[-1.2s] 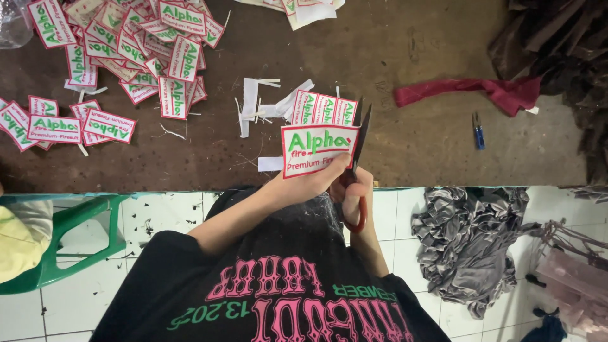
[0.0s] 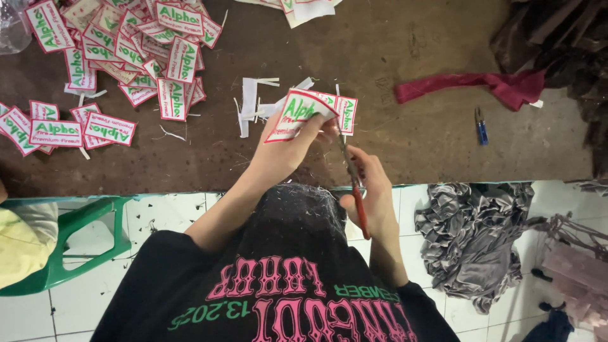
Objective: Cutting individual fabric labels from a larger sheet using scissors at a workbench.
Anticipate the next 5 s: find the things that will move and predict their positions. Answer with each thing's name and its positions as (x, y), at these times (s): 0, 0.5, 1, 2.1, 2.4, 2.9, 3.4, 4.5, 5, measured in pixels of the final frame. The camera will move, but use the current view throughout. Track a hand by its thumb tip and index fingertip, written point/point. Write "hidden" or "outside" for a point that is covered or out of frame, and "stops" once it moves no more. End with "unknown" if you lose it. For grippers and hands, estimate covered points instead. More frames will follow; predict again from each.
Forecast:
white Alpha fabric label with red border: (300, 115) (314, 123) (319, 126) (319, 130) (319, 134) (315, 132) (310, 129) stops
left hand: (328, 118)/(331, 111) (335, 143)/(331, 145) (340, 139)/(330, 157) (340, 149)/(332, 166) (340, 147)/(335, 150) (332, 151)/(333, 143) (328, 149)/(330, 142) (336, 144)/(340, 134) (333, 146)/(335, 128)
right hand: (341, 207)/(352, 147) (365, 206)/(334, 163) (364, 210)/(336, 170) (356, 206)/(333, 184) (354, 204)/(336, 192) (329, 189)/(342, 177) (346, 202)/(329, 178) (360, 208)/(330, 192) (349, 205)/(334, 193)

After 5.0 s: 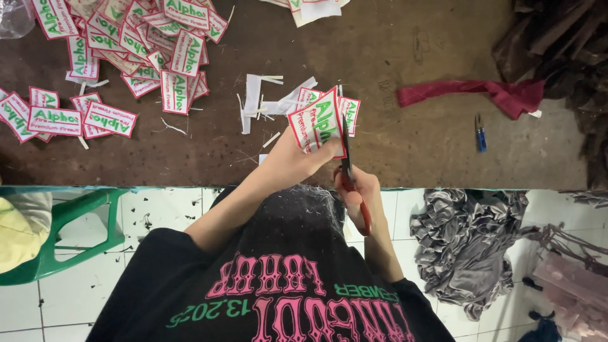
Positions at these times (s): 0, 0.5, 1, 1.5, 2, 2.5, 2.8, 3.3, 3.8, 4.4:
white Alpha fabric label with red border: (318, 123) (323, 128) (321, 130) (321, 125) (322, 135) (325, 141) (323, 144) (318, 131) (325, 139) (321, 139)
left hand: (339, 142)/(342, 125) (335, 150)/(338, 133) (336, 136)/(335, 132) (335, 134)/(338, 131) (336, 146)/(337, 145) (339, 147)/(342, 145) (338, 137)/(338, 118) (331, 119)/(325, 119) (344, 125)/(340, 126) (338, 124)/(333, 125)
right hand: (352, 202)/(337, 191) (352, 194)/(338, 187) (352, 194)/(329, 189) (355, 204)/(330, 186) (351, 203)/(331, 190) (353, 195)/(334, 199) (347, 195)/(336, 193) (343, 192)/(324, 177) (350, 196)/(332, 186) (348, 192)/(330, 189)

